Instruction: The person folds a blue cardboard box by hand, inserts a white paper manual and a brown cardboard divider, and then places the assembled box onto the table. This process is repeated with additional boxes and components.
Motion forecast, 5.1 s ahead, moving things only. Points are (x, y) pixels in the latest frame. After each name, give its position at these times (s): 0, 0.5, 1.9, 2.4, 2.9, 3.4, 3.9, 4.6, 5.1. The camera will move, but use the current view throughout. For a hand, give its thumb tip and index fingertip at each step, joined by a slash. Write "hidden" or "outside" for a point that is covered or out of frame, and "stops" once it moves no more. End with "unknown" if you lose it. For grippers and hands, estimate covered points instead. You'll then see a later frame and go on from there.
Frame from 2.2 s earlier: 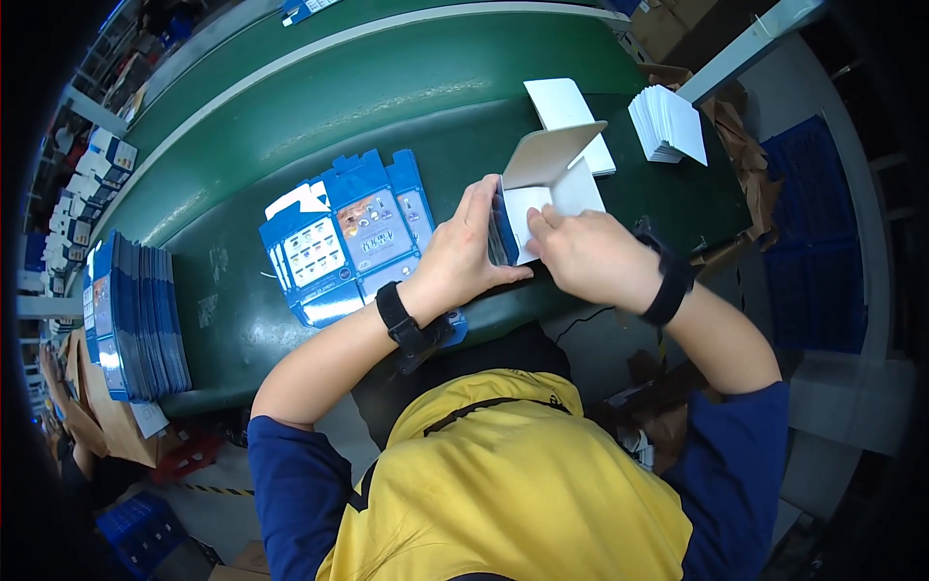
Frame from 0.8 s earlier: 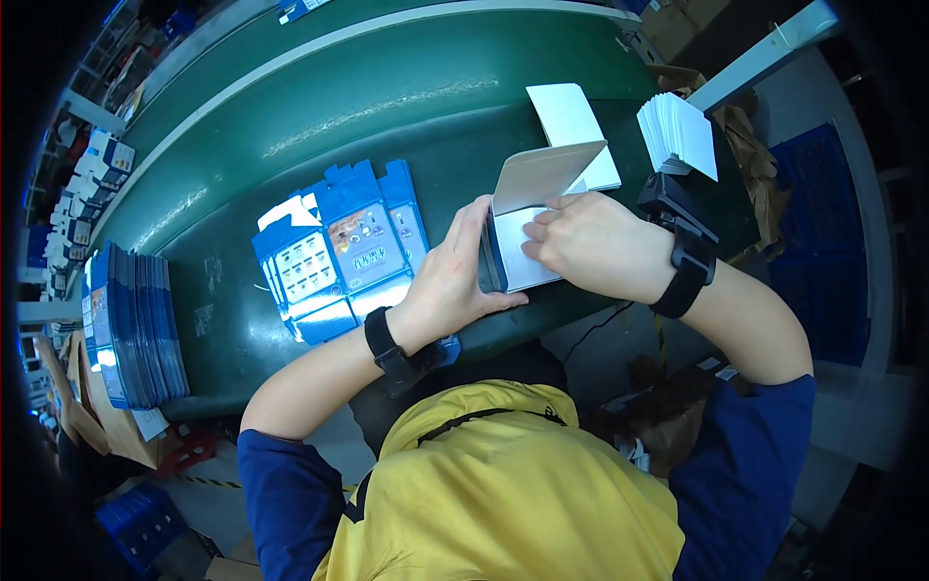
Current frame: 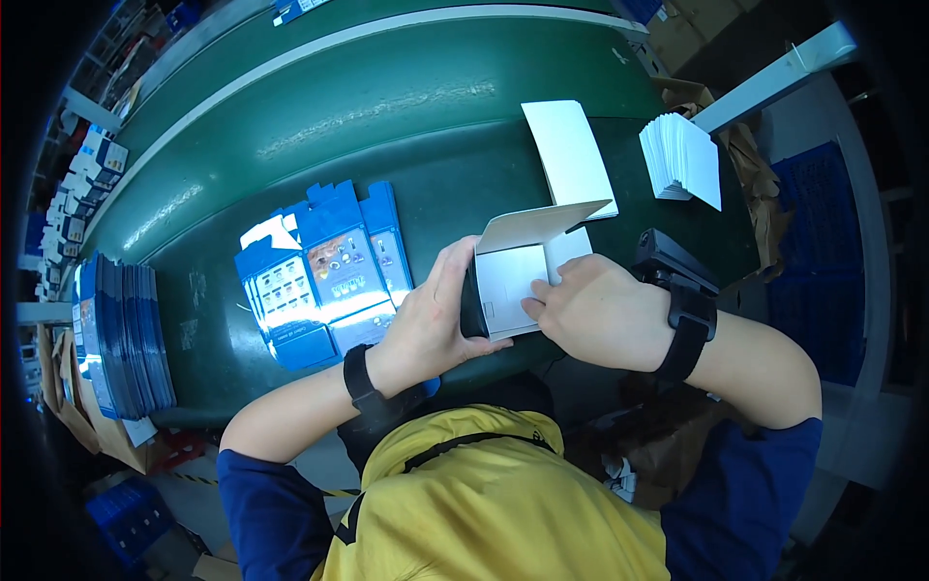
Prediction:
blue cardboard box: (525, 272) (526, 269) (204, 286) (176, 156) (150, 163) (135, 184) (81, 266) stops
folded white cardboard insert: (511, 288) (516, 285) (225, 270) hidden hidden hidden hidden hidden hidden
left hand: (501, 342)/(480, 236) (508, 335)/(480, 230) (278, 334)/(163, 268) (187, 175)/(156, 161) (153, 192)/(114, 187) (152, 194)/(152, 192) (185, 209)/(162, 198) (368, 299)/(303, 251) (359, 294)/(283, 252)
right hand: (563, 321)/(554, 304) (559, 305)/(557, 288) (580, 279)/(567, 258) (566, 305)/(559, 294) (569, 309)/(559, 293) (571, 309)/(561, 293) (580, 300)/(571, 284) (433, 327)/(440, 251) (414, 329)/(413, 257)

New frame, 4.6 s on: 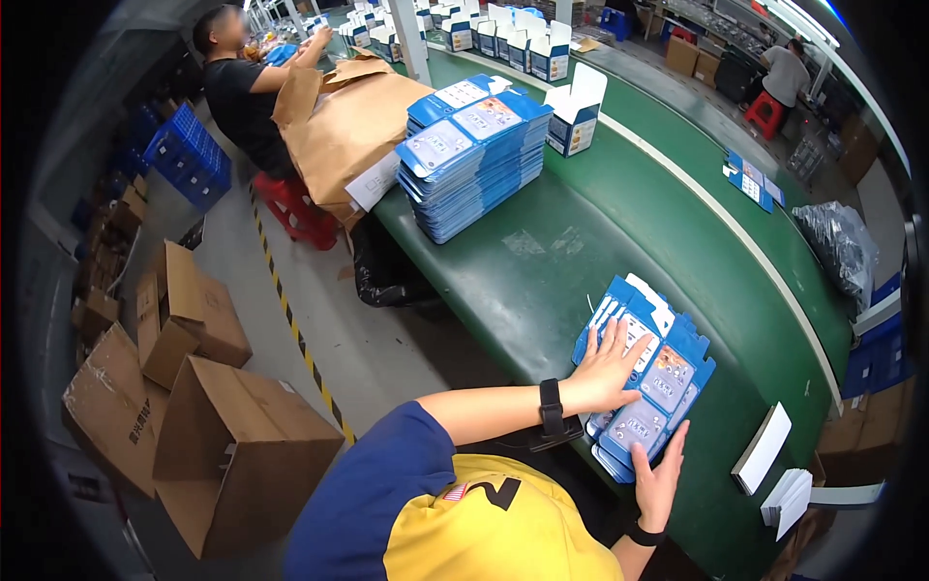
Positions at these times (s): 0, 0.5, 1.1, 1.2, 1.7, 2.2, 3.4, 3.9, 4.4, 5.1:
blue cardboard box: (650, 378) (654, 377) (664, 384) (682, 385) (707, 427) (363, 84) (566, 51) (561, 38) (589, 7) (736, 443)
left hand: (632, 396)/(646, 331) (641, 390)/(644, 319) (641, 370)/(621, 304) (641, 370)/(621, 301) (643, 420)/(658, 367) (419, 156)/(415, 176) (531, 63)/(527, 63) (534, 63)/(531, 64) (541, 39)/(541, 35) (664, 408)/(669, 330)
right hand: (638, 449)/(686, 421) (634, 439)/(678, 409) (644, 444)/(661, 421) (651, 452)/(668, 430) (636, 456)/(624, 451) (700, 510)/(697, 501) (695, 501)/(697, 499) (697, 502)/(699, 500) (698, 494)/(700, 491) (701, 471)/(713, 455)

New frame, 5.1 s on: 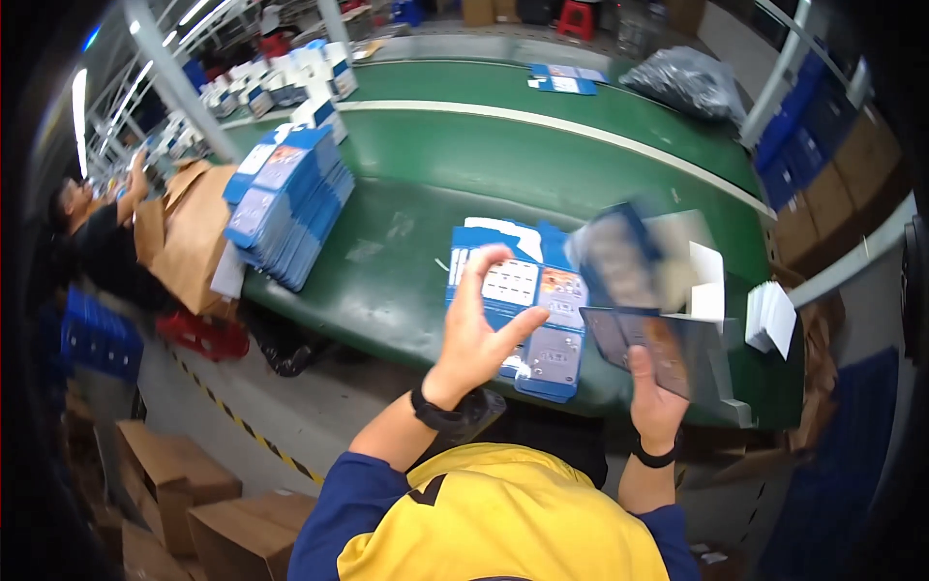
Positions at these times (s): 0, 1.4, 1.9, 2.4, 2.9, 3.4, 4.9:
blue cardboard box: (653, 305) (615, 343) (603, 348) (593, 354) (598, 374) (629, 358) (597, 142)
left hand: (544, 316)/(504, 245) (565, 374)/(590, 333) (561, 384)/(591, 370) (575, 389)/(586, 357) (584, 368)/(614, 319) (600, 371)/(606, 308) (519, 340)/(511, 266)
right hand: (634, 350)/(637, 329) (611, 370)/(649, 286) (608, 366)/(632, 319) (589, 369)/(612, 319) (597, 368)/(611, 321) (724, 429)/(696, 279) (570, 354)/(606, 303)

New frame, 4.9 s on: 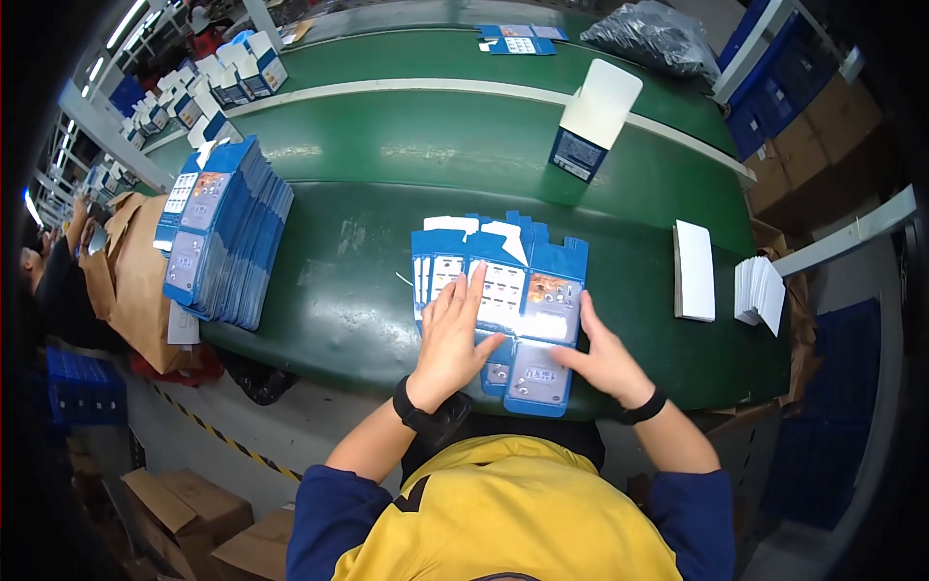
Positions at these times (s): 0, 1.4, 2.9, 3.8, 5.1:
blue cardboard box: (525, 308) (589, 376) (578, 422) (618, 136) (577, 151)
blue cardboard box: hidden (529, 280) (529, 280) (529, 280) (535, 378)
left hand: (497, 343)/(478, 269) (541, 388)/(546, 335) (554, 411)/(568, 337) (480, 283)/(458, 229) (501, 374)/(476, 271)
right hand: (553, 352)/(585, 290) (581, 413)/(617, 301) (613, 411)/(583, 339) (605, 178)/(640, 120) (540, 428)/(562, 357)

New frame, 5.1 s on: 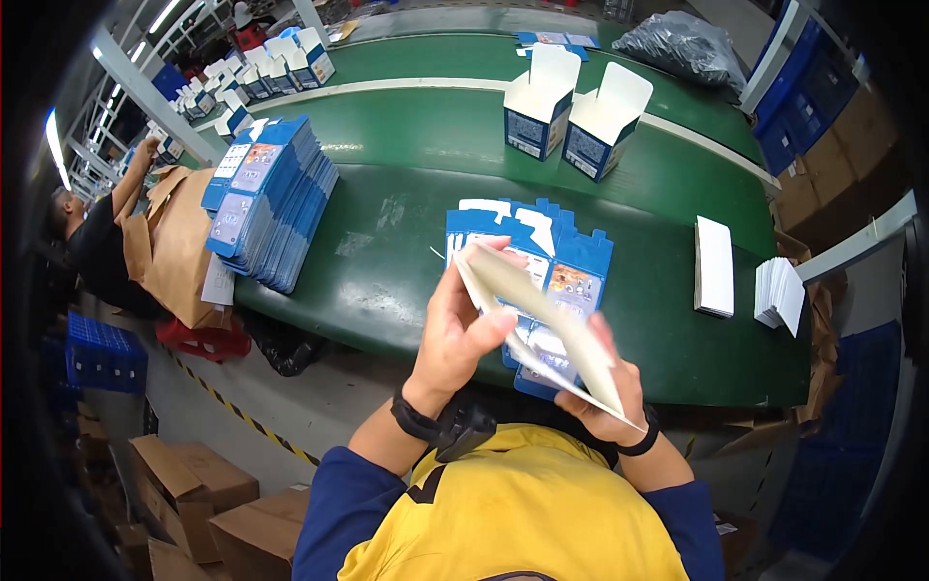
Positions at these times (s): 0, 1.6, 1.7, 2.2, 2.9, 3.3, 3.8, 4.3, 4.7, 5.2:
blue cardboard box: (549, 331) (591, 347) (586, 354) (573, 372) (606, 352) (627, 186) (605, 131) stops
brown and white cardboard divider: (714, 266) (714, 266) (714, 266) (714, 266) (714, 266) (714, 266) (714, 266) (714, 266) (761, 262) (790, 314)
left hand: (516, 320)/(499, 235) (568, 384)/(591, 353) (573, 389)/(578, 335) (564, 385)/(598, 332) (568, 370)/(601, 306) (534, 270)/(586, 257) (511, 357)/(526, 298) (508, 354)/(522, 295) (505, 336)/(514, 276) (611, 330)/(601, 238)
right hand: (553, 396)/(576, 318) (611, 382)/(627, 280) (612, 423)/(608, 356) (576, 364)/(585, 297) (702, 304)/(646, 237) (639, 228)/(635, 176) (630, 192)/(666, 144) (700, 308)/(733, 272) (711, 297)/(719, 277) (711, 341)/(712, 323)

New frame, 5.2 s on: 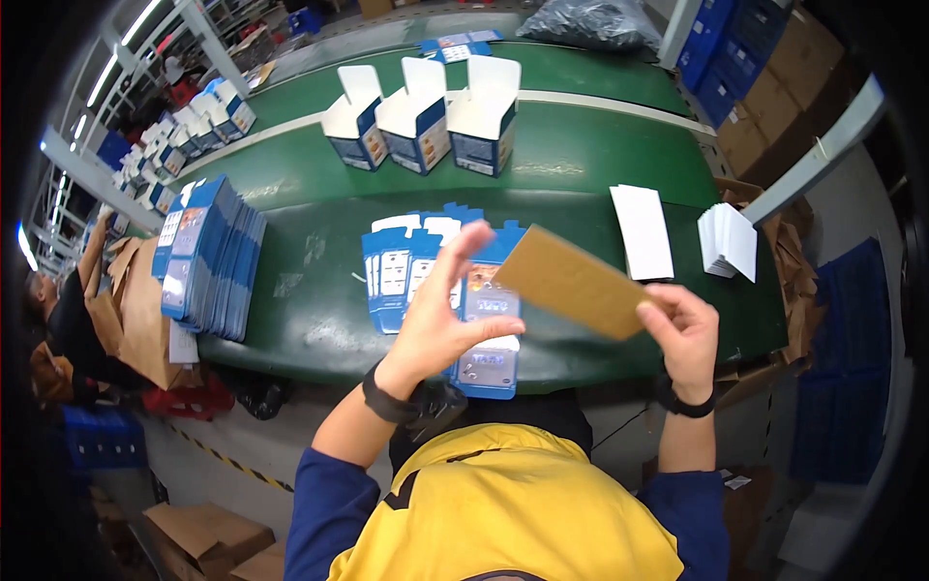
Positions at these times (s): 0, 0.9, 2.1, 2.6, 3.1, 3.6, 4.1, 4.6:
brown and white cardboard divider: (575, 282) (519, 337) (485, 342) (512, 304) (515, 255) (522, 277) (524, 293) (408, 295)
white paper manual: (740, 243) (740, 243) (740, 243) (740, 243) (740, 243) (733, 268) (724, 247) (522, 302)
left hand: (517, 320)/(489, 231) (479, 337)/(491, 311) (462, 328)/(458, 312) (449, 310)/(457, 281) (467, 279)/(465, 252) (475, 287)/(483, 258) (485, 289)/(493, 261) (486, 308)/(464, 262)
right hand: (641, 310)/(640, 291) (537, 346)/(565, 289) (551, 353)/(547, 323) (572, 331)/(570, 292) (744, 281)/(743, 268) (745, 276)/(746, 279) (792, 286)/(799, 263) (573, 293)/(571, 277)

